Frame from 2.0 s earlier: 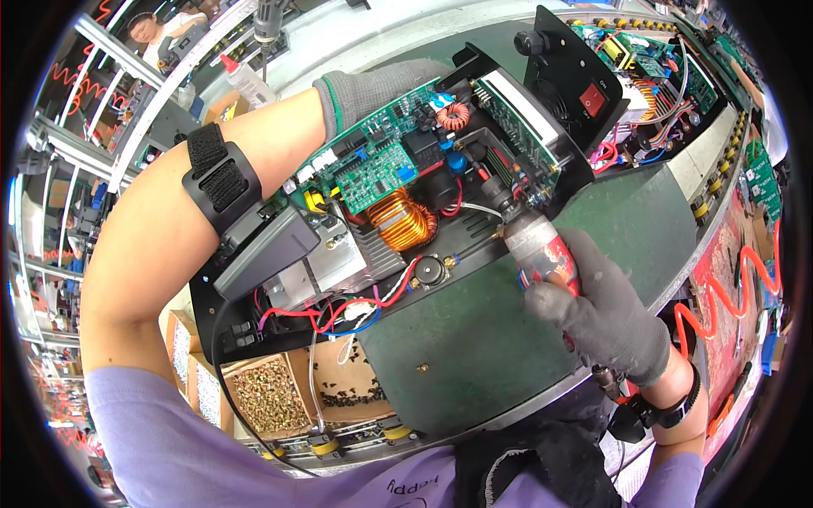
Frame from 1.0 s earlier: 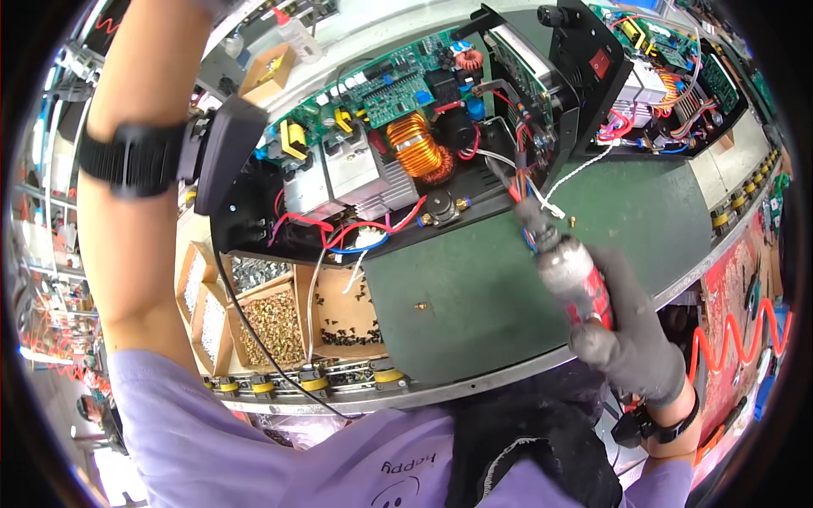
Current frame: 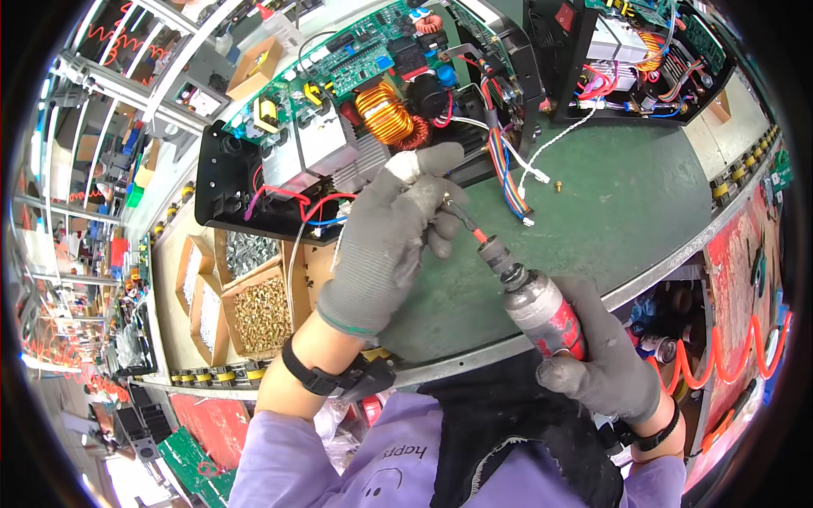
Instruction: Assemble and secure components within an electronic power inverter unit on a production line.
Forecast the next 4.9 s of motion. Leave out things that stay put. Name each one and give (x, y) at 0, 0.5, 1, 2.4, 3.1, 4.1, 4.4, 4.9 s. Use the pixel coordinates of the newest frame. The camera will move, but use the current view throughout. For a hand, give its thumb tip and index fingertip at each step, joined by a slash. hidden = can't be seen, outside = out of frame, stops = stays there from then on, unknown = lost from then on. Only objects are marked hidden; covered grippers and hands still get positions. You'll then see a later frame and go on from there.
red and silver pneumatic screwdriver: (546, 317) (545, 307) (545, 309) (545, 299) (545, 291) (537, 260) (521, 214) (514, 204)
open black inverter unit: (372, 122) (372, 122) (372, 122) (372, 122) (372, 122) (372, 122) (375, 144) (378, 137)
small brass screw: (447, 201) (452, 201) hidden hidden hidden (459, 142) hidden hidden
left hand: (440, 179)/(447, 153) (436, 182)/(451, 151) (455, 180)/(476, 148) (478, 164)/(483, 134) (454, 129)/(441, 115) outside (410, 8)/(430, 8) (419, 40)/(430, 49)
right hand: (529, 378)/(542, 289) (529, 359)/(545, 281) (532, 360)/(542, 282) (555, 333)/(528, 292) (557, 323)/(527, 283) (549, 280)/(529, 256) (522, 220)/(512, 221) (512, 205)/(502, 217)

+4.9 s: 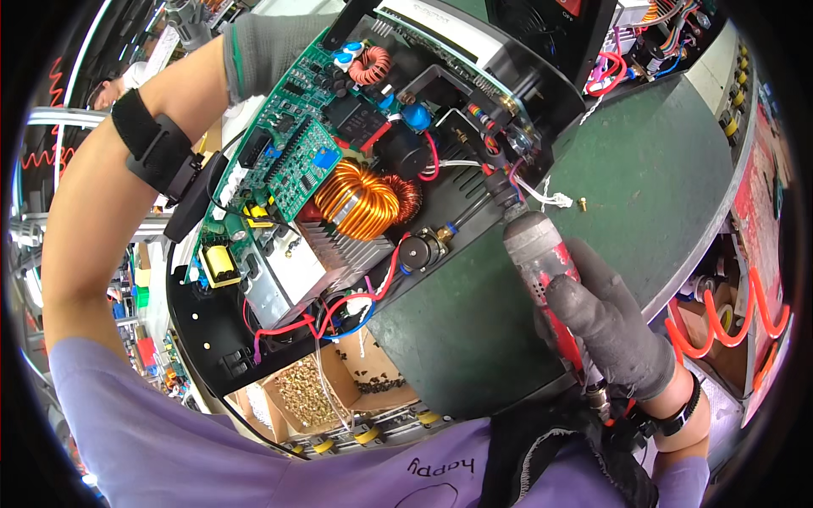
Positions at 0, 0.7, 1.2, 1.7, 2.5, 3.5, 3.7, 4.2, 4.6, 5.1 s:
red and silver pneumatic screwdriver: (544, 267) (534, 249) (544, 232) (552, 254) (607, 381) (594, 357) (584, 354) (567, 296) (539, 263) (536, 252)
open black inverter unit: (356, 206) (357, 205) (356, 214) (359, 215) (332, 135) (332, 135) (332, 135) (346, 220) (363, 225) (373, 221)
left hand: (359, 71)/(377, 75) (354, 60)/(381, 57) (338, 83)/(360, 78) (331, 65)/(347, 64) (433, 302)/(428, 260) (394, 245)/(383, 228) (387, 241)/(372, 223) (332, 71)/(340, 63) (362, 120)/(386, 110) (320, 153)/(343, 139)
right hand: (546, 288)/(529, 272) (531, 268)/(525, 253) (530, 264)/(545, 235) (549, 300)/(550, 229) (586, 471)/(593, 336) (592, 439)/(578, 333) (581, 436)/(570, 331) (570, 344)/(556, 281) (541, 292)/(529, 255) (531, 279)/(525, 239)

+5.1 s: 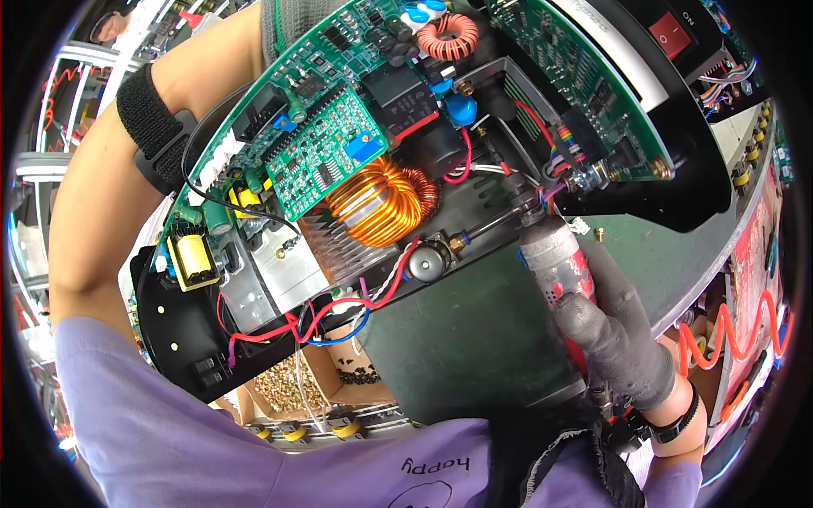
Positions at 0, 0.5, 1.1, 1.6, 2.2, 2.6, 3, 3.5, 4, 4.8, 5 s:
red and silver pneumatic screwdriver: (560, 271) (558, 270) (553, 273) (552, 261) (546, 261) (547, 256) (549, 251) (637, 353) (716, 302) (766, 251) (763, 252)
open black inverter unit: (377, 204) (374, 209) (373, 200) (361, 197) (365, 199) (370, 199) (345, 214) stops
left hand: (335, 122)/(362, 110) (332, 96)/(352, 86) (363, 86)/(375, 77) (374, 64)/(383, 58) (399, 68)/(400, 60) outside unknown
right hand: (559, 301)/(545, 253) (555, 299)/(539, 258) (536, 307)/(536, 263) (541, 293)/(538, 264) (523, 295)/(544, 268) (528, 293)/(546, 255) (533, 274)/(534, 246) (627, 393)/(637, 313) (749, 237)/(761, 219) (770, 219)/(772, 222) (765, 258)/(768, 264)

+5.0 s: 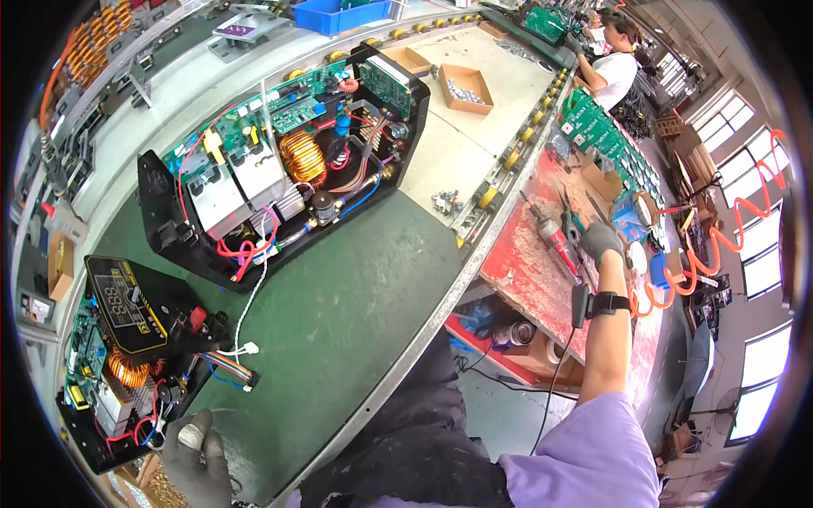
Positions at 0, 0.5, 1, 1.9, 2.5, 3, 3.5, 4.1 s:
steel combination wrench: hidden hidden (449, 182) (426, 224) (448, 273) (275, 407) (246, 390) (220, 395)
left hand: (208, 437)/(201, 414) (202, 401)/(191, 365) (256, 137)/(230, 91) (229, 148)/(235, 116) (83, 312)/(70, 301) (228, 340)/(200, 320) (210, 352)/(198, 342) (160, 356)/(149, 354)
right hand: (579, 235)/(588, 236) (609, 229)/(608, 213) (443, 169)/(435, 170) (431, 221)/(423, 213) (457, 277)/(440, 266) (310, 458)/(318, 413) (251, 407)/(256, 395) (214, 399)/(216, 393)

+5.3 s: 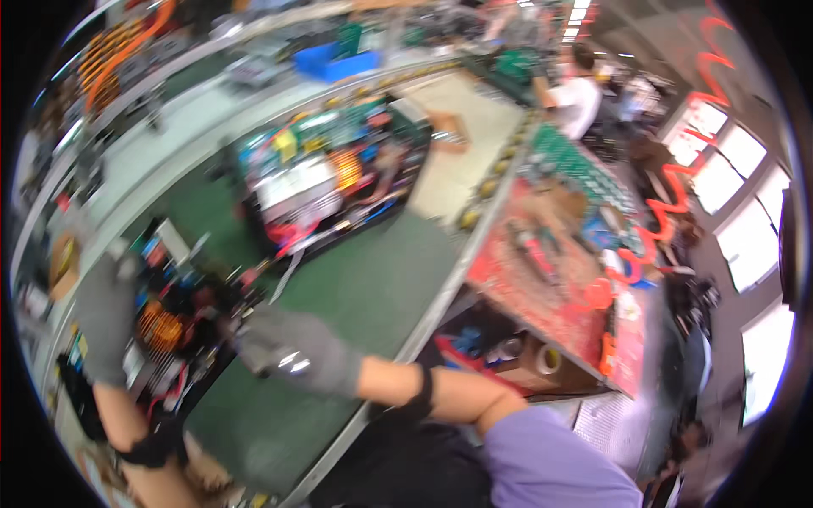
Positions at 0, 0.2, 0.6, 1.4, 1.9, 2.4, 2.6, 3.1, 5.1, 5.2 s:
open black inverter unit: (152, 333) (182, 309) (181, 307) (175, 307) (184, 315) (184, 299) (185, 301) (200, 296) (191, 300) (192, 301)
steel combination wrench: (264, 344) (308, 281) (291, 346) (272, 278) (293, 329) (273, 288) (307, 317) (298, 262) (312, 286) (304, 288)
left hand: (135, 266)/(122, 249) (160, 235)/(147, 237) (156, 239)/(148, 226) (150, 232)/(140, 236) (173, 234)/(161, 236) (170, 226)/(158, 221) (166, 233)/(156, 227) (185, 208)/(170, 220) (172, 216)/(157, 226) (170, 216)/(156, 227)
right hand: (258, 351)/(246, 327) (277, 282)/(281, 282) (271, 345)/(279, 328) (266, 291)/(272, 281) (299, 341)/(287, 317) (278, 303)/(274, 284) (301, 327)/(292, 304) (280, 271)/(282, 271) (292, 292)/(292, 282) (283, 291)/(284, 281)

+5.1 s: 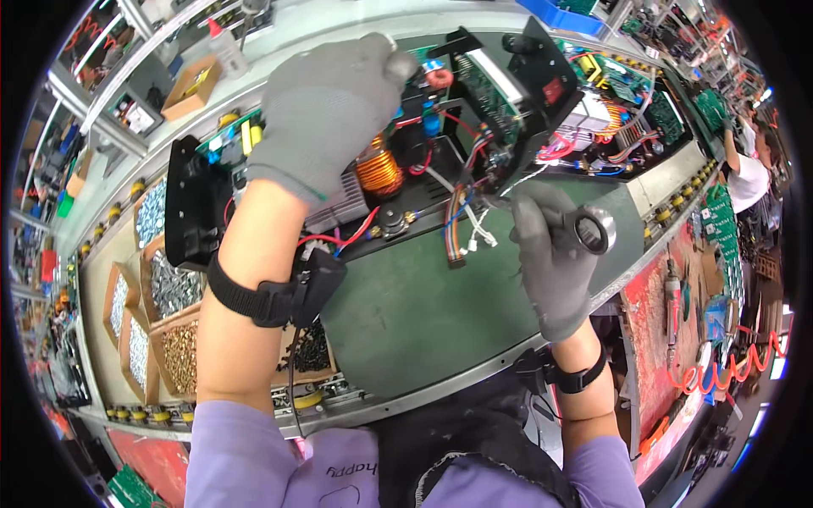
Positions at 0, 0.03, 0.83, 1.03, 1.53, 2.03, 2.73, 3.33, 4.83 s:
steel combination wrench: (540, 216) (534, 214) (552, 248) (539, 241) (542, 199) (529, 264) (672, 284) hidden hidden
left hand: (406, 59)/(370, 64) (403, 59)/(368, 64) (411, 58)/(371, 58) (418, 60)/(380, 50) (415, 56)/(371, 52) (417, 59)/(376, 57) (447, 269)/(464, 239) (436, 257)/(448, 228) (452, 218)/(441, 205)
right hand: (516, 211)/(517, 200) (510, 205)/(511, 195) (548, 269)/(552, 258) (535, 258)/(538, 249) (521, 189)/(517, 192) (520, 263)/(517, 252) (677, 291)/(677, 281) (648, 274)/(657, 247) (515, 274)/(516, 255)

